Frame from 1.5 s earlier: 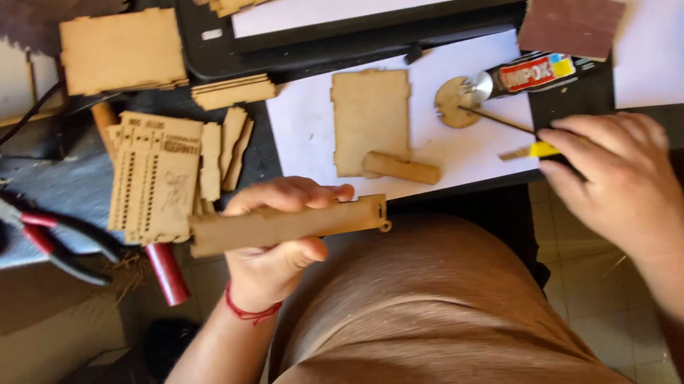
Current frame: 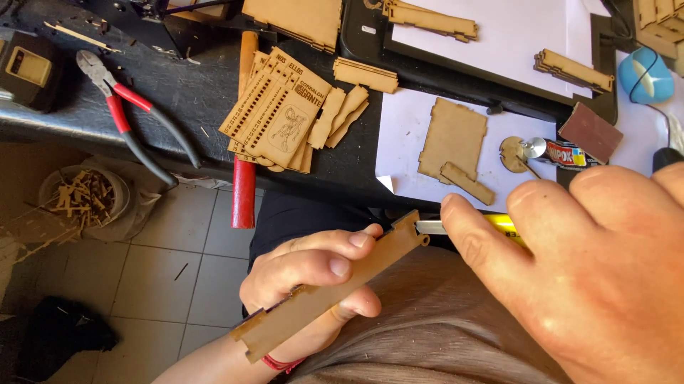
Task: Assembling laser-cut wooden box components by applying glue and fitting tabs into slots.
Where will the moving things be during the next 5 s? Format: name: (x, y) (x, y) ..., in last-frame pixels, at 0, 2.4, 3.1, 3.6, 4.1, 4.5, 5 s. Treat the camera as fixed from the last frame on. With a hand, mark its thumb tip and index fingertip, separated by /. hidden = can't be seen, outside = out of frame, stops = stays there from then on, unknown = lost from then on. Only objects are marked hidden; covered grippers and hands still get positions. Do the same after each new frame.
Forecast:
long wooden strip with a small ring: (331, 288) (318, 255) (326, 243) (328, 257) (263, 249) (272, 254) (288, 255)
yellow utility knife: (500, 225) hidden hidden hidden (463, 253) (466, 220) (492, 207)
left hand: (372, 309)/(341, 275) (354, 286)/(337, 229) (362, 278)/(353, 225) (364, 285)/(351, 238) (262, 273)/(282, 217) (270, 280)/(293, 223) (271, 276)/(305, 217)

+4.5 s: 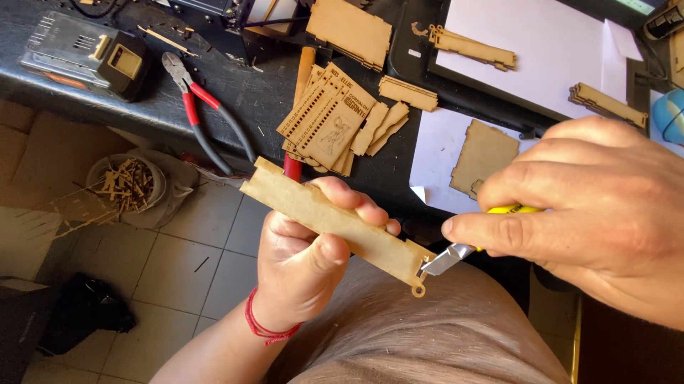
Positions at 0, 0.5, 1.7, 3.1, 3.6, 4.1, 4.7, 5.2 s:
long wooden strip with a small ring: (337, 224) (348, 228) (338, 248) (483, 152) (464, 141) (477, 128) (477, 137) (473, 139)
short wooden tabbed strip: (478, 188) (478, 188) (478, 188) (482, 197) (488, 207) (488, 199) (478, 202) (468, 201)
yellow utility knife: (510, 213) (536, 201) (538, 236) (533, 217) (537, 217) (542, 216) (521, 220) (505, 224)
left hand: (338, 243)/(354, 201) (336, 241)/(363, 199) (359, 277)/(349, 225) (499, 165)/(484, 137) (473, 139)/(466, 123) (489, 139)/(481, 131) (490, 152)/(483, 141) (482, 157)/(480, 144)
right hand: (502, 222)/(450, 227) (515, 216)/(474, 217) (549, 244)/(507, 198) (508, 223)/(523, 195) (516, 216)/(527, 194) (520, 204)/(526, 187) (508, 208)/(512, 191) (497, 208)/(500, 197)

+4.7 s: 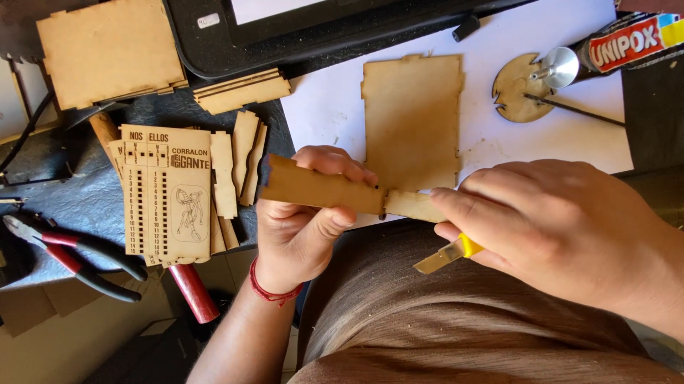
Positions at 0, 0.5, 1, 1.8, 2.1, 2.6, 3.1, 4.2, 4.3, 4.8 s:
long wooden strip with a small ring: (323, 188) (331, 178) (323, 177) (333, 179) (355, 155) (367, 169) (356, 135) (362, 119) stops
short wooden tabbed strip: (417, 206) (405, 203) (401, 201) (399, 203) (406, 194) (410, 205) (397, 205) (415, 195) stops
yellow utility knife: (468, 245) (450, 250) (454, 245) (453, 250) (456, 227) (475, 234) (451, 229) (434, 166) stops
left hand: (345, 215)/(346, 174) (352, 206)/(348, 175) (340, 205)/(349, 173) (352, 205)/(357, 176) (373, 192)/(364, 136) (404, 229)/(372, 160) (367, 202)/(347, 235) (359, 176)/(337, 205) (359, 176)/(337, 205) (361, 173)/(341, 200)
right hand: (449, 223)/(445, 199) (436, 223)/(438, 201) (431, 216)/(430, 192) (427, 201)/(435, 202) (430, 207)/(427, 189) (427, 230)/(431, 191) (429, 217)/(422, 206) (449, 156)/(396, 138) (457, 148)/(392, 140) (459, 153)/(399, 141)

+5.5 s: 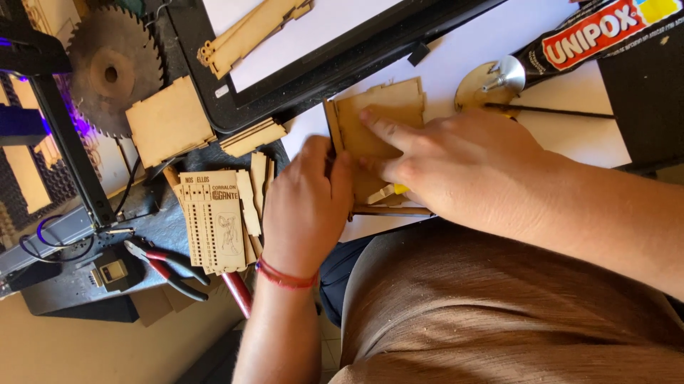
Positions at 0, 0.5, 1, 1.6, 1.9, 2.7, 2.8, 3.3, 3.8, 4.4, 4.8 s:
long wooden strip with a small ring: (337, 147) (337, 137) (338, 131) (338, 129) (339, 127) (341, 126) (342, 126) (344, 134) (348, 153) (343, 157) (346, 175)
short wooden tabbed strip: (392, 211) (392, 211) (392, 211) (392, 211) (392, 211) (392, 211) (392, 211) (392, 211) (392, 211) (377, 209) (378, 207)
yellow utility knife: (402, 189) (407, 184) (409, 184) (410, 185) (409, 185) (411, 188) (409, 189) (407, 192) (409, 179) (405, 222) (409, 219)
left hand: (343, 156)/(329, 168) (337, 148)/(329, 161) (335, 145)/(333, 161) (334, 142)/(334, 160) (336, 143)/(337, 158) (338, 139)/(334, 164) (338, 141)/(332, 164) (342, 136)/(332, 155) (330, 154)/(335, 146) (352, 209)/(347, 178) (356, 211)/(342, 188)
right hand: (416, 178)/(418, 185) (420, 180)/(421, 184) (423, 175)/(435, 186) (416, 180)/(424, 183) (420, 181)/(430, 188) (430, 185)/(436, 195) (424, 190)/(430, 197) (421, 185)/(425, 192) (424, 177)/(432, 177) (421, 203)/(426, 209) (420, 191)/(419, 206)

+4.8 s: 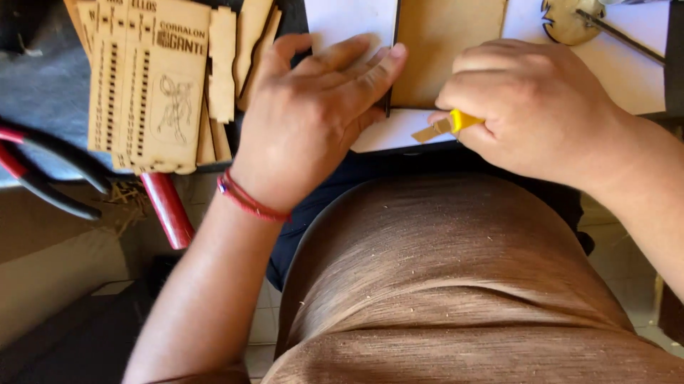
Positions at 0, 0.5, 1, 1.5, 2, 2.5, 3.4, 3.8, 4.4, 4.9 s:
long wooden strip with a small ring: (393, 48) (392, 76) (397, 60) (404, 40) (404, 40) (399, 16) (373, 59) (366, 23) stops
short wooden tabbed strip: (417, 107) (417, 109) (425, 117) (450, 120) (450, 120) (404, 115) (395, 158) hidden hidden hidden
rectangular wooden panel with tabs: (447, 37) (447, 37) (447, 37) (447, 37) (447, 37) (454, 6) (425, 8) outside outside outside
yellow utility knife: (463, 121) (461, 102) (467, 104) (656, 92) outside stops
left hand: (377, 113)/(400, 54) (386, 111)/(401, 55) (387, 118)/(406, 56) (390, 120)/(409, 49) (357, 119)/(402, 40) (391, 115)/(409, 76) (374, 131)/(399, 112) (373, 134)/(371, 126) (387, 134)/(375, 139) (381, 139)/(383, 148)
right hand: (463, 100)/(464, 115) (430, 112)/(475, 112) (433, 119)/(475, 114) (605, 114)/(623, 58) (558, 148)/(595, 83) (419, 113)/(449, 103) (418, 129)/(453, 127) (412, 111)/(427, 105) (410, 121)/(426, 114) (411, 113)/(433, 107)

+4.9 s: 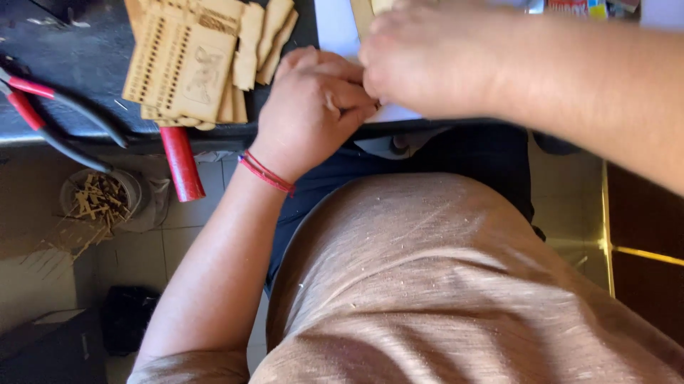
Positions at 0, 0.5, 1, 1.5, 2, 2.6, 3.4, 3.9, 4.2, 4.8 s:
long wooden strip with a small ring: (362, 19) (359, 18) (375, 38) (384, 21) (387, 20) (381, 33) (392, 24) (436, 5) (437, 11) (428, 12)
short wooden tabbed strip: hidden hidden (403, 88) (395, 85) (393, 90) (394, 90) (409, 89) (396, 115) (369, 75) (364, 83)
rectangular wooden panel with tabs: (383, 6) (396, 6) (410, 20) (398, 1) (393, 9) (394, 7) (424, 0) (453, 56) (432, 65) (433, 60)
left hand: (372, 105)/(374, 114) (384, 111)/(360, 113) (387, 98)/(382, 98) (402, 91)/(370, 105) (407, 92)/(369, 107) (401, 94)/(371, 105) (412, 90)/(392, 99) (390, 84)/(411, 80) (359, 52)/(333, 98) (384, 146)/outside
right hand: (394, 91)/(410, 88) (378, 106)/(399, 96) outside/(470, 9) (414, 90)/(390, 39) (415, 61)/(393, 51) (420, 92)/(394, 4) (435, 44)/(429, 34) (492, 48)/(481, 43) (489, 88)/(487, 71) (450, 56)/(450, 2)

